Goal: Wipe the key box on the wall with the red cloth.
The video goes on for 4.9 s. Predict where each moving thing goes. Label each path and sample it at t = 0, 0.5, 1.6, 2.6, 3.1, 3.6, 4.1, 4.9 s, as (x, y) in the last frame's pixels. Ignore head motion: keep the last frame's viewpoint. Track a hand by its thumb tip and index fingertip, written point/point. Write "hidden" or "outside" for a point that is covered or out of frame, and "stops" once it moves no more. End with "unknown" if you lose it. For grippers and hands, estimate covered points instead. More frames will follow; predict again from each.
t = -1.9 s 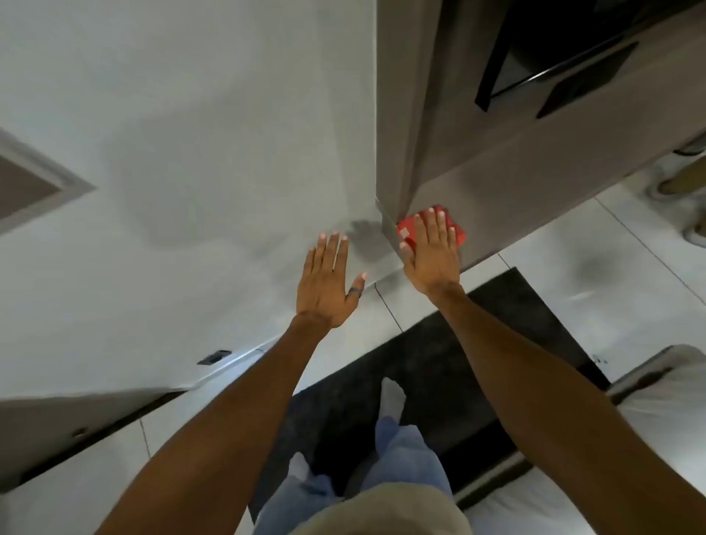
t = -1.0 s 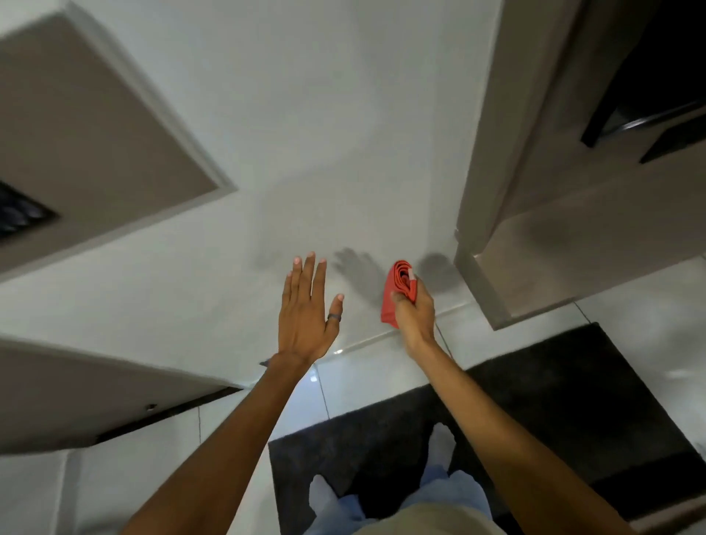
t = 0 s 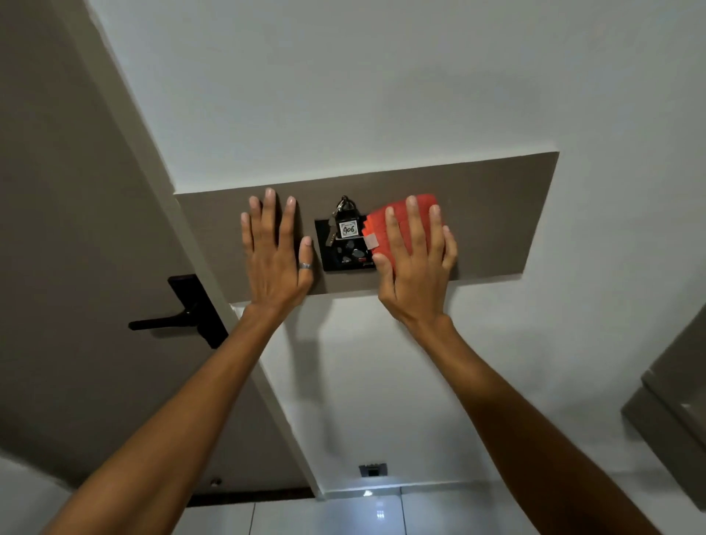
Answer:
red cloth: (402, 228) (400, 235) (401, 230) (404, 224) (402, 230) (397, 225) (399, 221) (401, 244)
right hand: (380, 244)/(395, 206) (381, 236)/(387, 210) (377, 237)/(381, 207) (386, 225)/(386, 198) (382, 236)/(387, 206) (378, 237)/(379, 212) (382, 230)/(380, 203) (376, 256)/(381, 231)

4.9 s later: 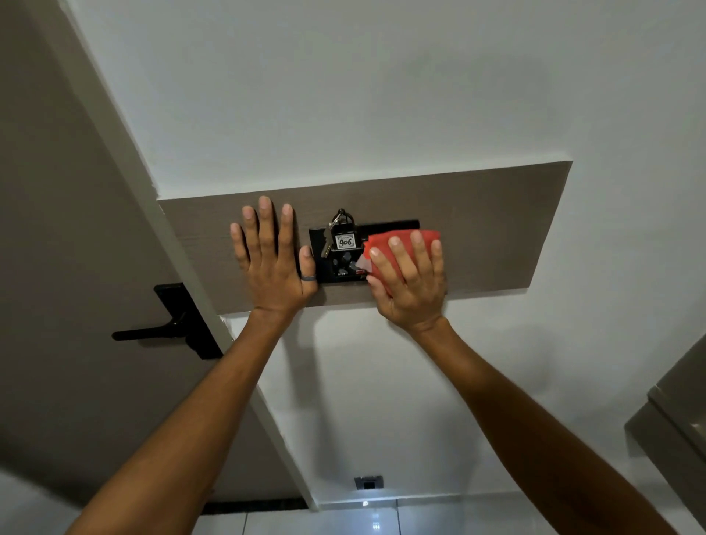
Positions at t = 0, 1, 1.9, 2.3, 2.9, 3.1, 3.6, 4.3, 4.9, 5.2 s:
red cloth: (402, 256) (344, 257) (356, 270) (398, 275) (400, 248) (408, 246) (396, 233) (410, 248) (350, 261) (416, 290)
left hand: (298, 242)/(272, 204) (297, 251)/(275, 208) (296, 253)/(276, 214) (303, 249)/(285, 211) (295, 248)/(276, 209) (294, 247)/(274, 207) (294, 247)/(275, 208) (293, 248)/(277, 209) (295, 248)/(279, 207) (313, 282)/(297, 246)
right hand: (375, 269)/(380, 242) (322, 276)/(322, 247) (329, 278)/(336, 249) (381, 286)/(381, 259) (376, 251)/(381, 225) (383, 250)/(386, 224) (366, 246)/(371, 213) (384, 250)/(390, 221) (328, 280)/(323, 250) (408, 300)/(402, 273)

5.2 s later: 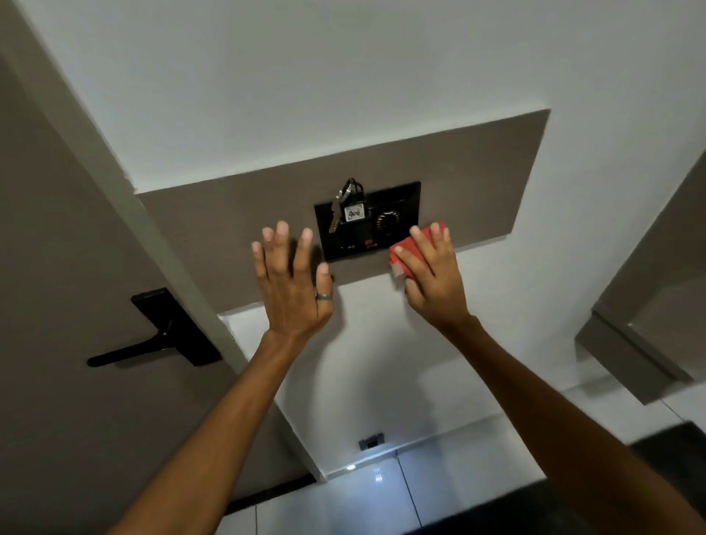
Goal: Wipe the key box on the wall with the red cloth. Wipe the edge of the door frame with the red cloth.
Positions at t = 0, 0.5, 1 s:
red cloth: (418, 250) (541, 339) (677, 327)
left hand: (320, 260)/(301, 224) (509, 353)/(494, 320) (606, 342)/(581, 317)
right hand: (410, 262)/(403, 237) (561, 343)/(558, 314) (657, 338)/(654, 317)

